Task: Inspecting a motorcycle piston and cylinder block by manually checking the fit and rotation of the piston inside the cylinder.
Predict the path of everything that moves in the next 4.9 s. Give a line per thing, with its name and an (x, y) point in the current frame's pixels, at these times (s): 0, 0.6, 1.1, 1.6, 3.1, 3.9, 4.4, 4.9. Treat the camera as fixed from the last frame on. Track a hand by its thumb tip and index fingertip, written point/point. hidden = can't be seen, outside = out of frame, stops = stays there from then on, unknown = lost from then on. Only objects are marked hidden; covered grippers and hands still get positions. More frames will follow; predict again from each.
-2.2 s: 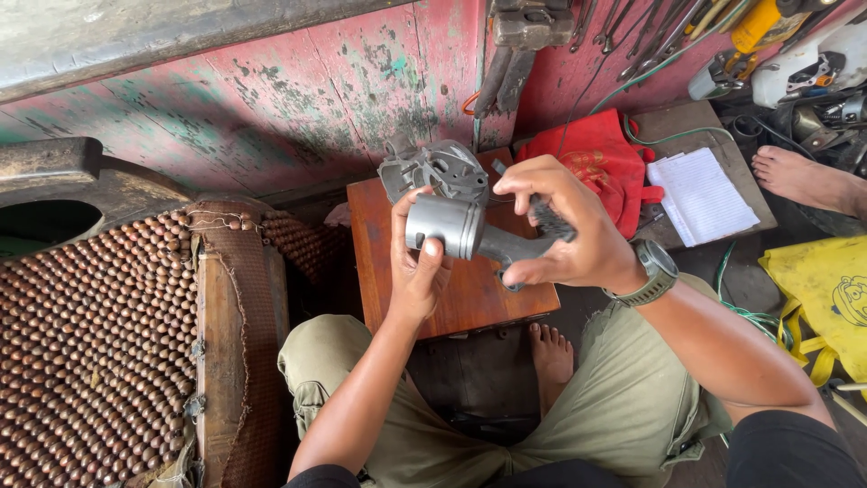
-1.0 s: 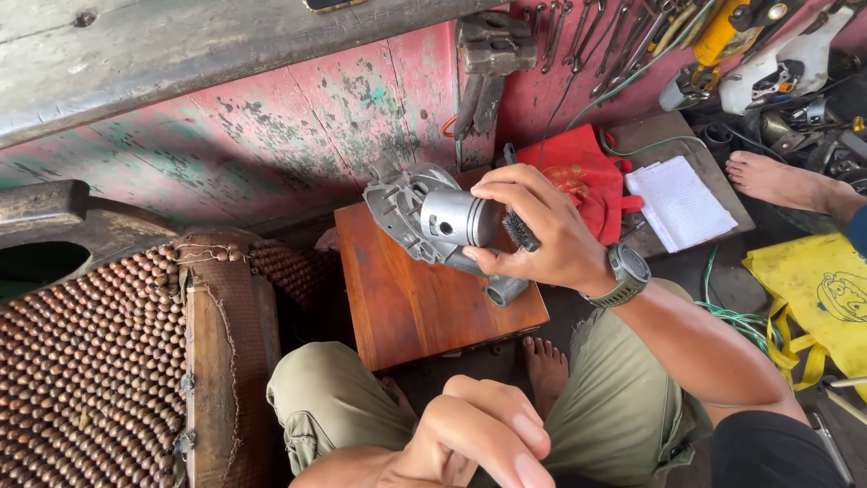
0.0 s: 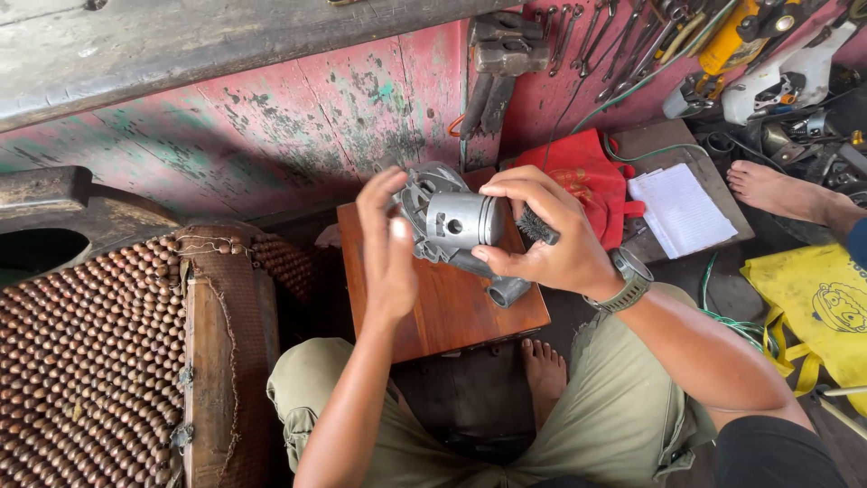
silver metal piston: (465, 220) (437, 220) (444, 226) (447, 228) (443, 233) (438, 237) stops
small dark cleaning brush: (536, 225) (529, 208) (498, 210) (493, 216) (484, 231) (483, 234) (480, 235) (474, 239)
left hand: (396, 221)/(404, 176) (422, 230)/(412, 182) (426, 238)/(414, 188) (434, 240)/(423, 183) (434, 248)/(419, 193) (442, 259)/(423, 206) (439, 258)/(418, 210) (435, 255)/(412, 211)
right hand: (477, 245)/(483, 189) (519, 224)/(503, 176) (492, 220)/(505, 200) (489, 231)/(501, 205) (478, 255)/(490, 229) (476, 258)/(488, 231) (473, 262)/(487, 233) (471, 268)/(480, 239)

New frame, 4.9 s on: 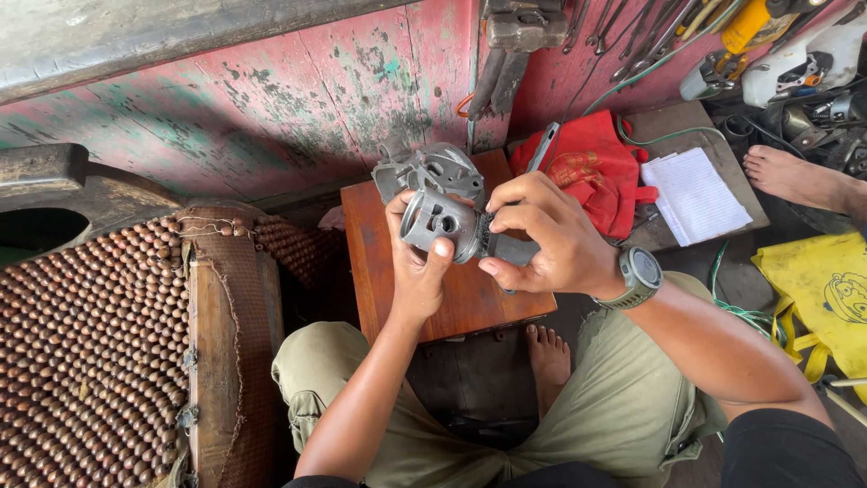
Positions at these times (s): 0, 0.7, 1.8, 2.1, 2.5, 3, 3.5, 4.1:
left hand: (445, 244)/(421, 197) (440, 243)/(424, 194) (437, 239)/(418, 170) (437, 239)/(418, 170) (438, 242)/(418, 170) (439, 237)/(416, 172) (446, 239)/(418, 173) (429, 242)/(397, 178)
right hand: (482, 258)/(493, 228) (479, 263)/(490, 235) (486, 252)/(494, 223) (488, 248)/(498, 218) (488, 252)/(498, 221) (490, 240)/(501, 212) stops

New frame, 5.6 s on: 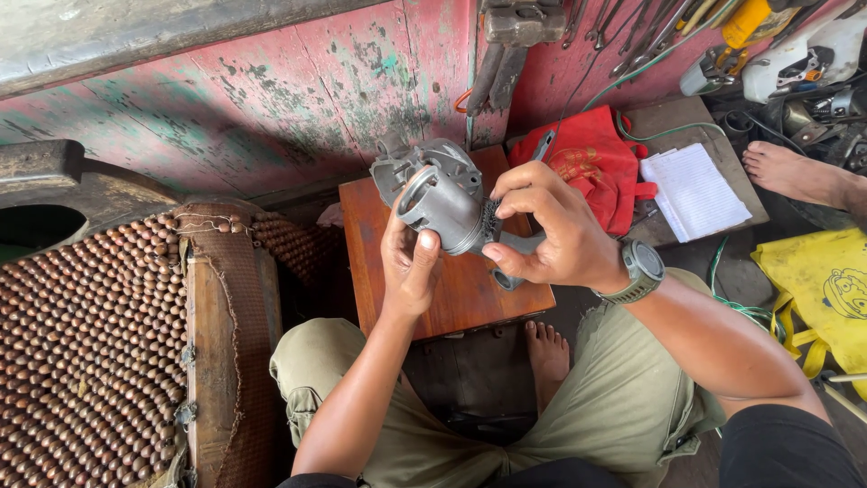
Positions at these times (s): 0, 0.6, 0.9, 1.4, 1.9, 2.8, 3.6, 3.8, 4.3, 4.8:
left hand: (427, 228)/(416, 169) (428, 227)/(389, 156) (430, 223)/(410, 164) (436, 233)/(410, 171) (436, 234)/(415, 179) (439, 237)/(414, 177) (439, 240)/(416, 180) (438, 240)/(415, 180) (435, 240)/(414, 174) (434, 239)/(413, 170)

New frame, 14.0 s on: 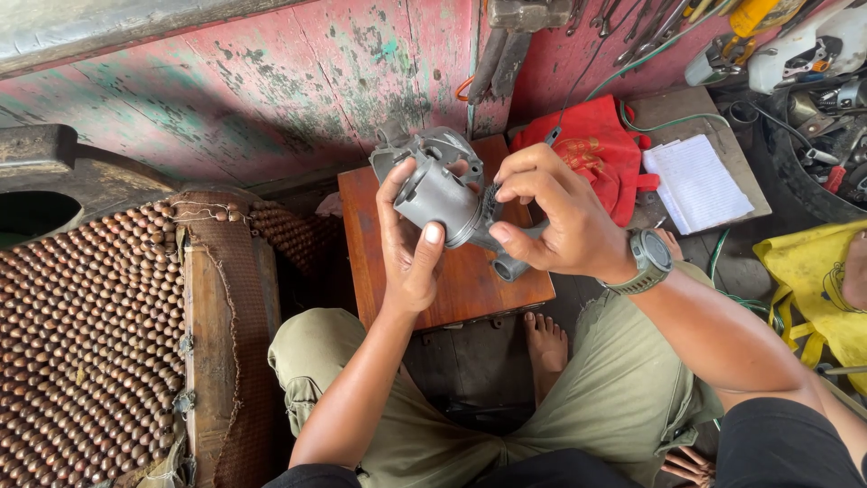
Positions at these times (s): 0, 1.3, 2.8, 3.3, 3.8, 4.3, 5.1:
left hand: (434, 227)/(407, 159) (435, 227)/(414, 196) (439, 227)/(411, 155) stops

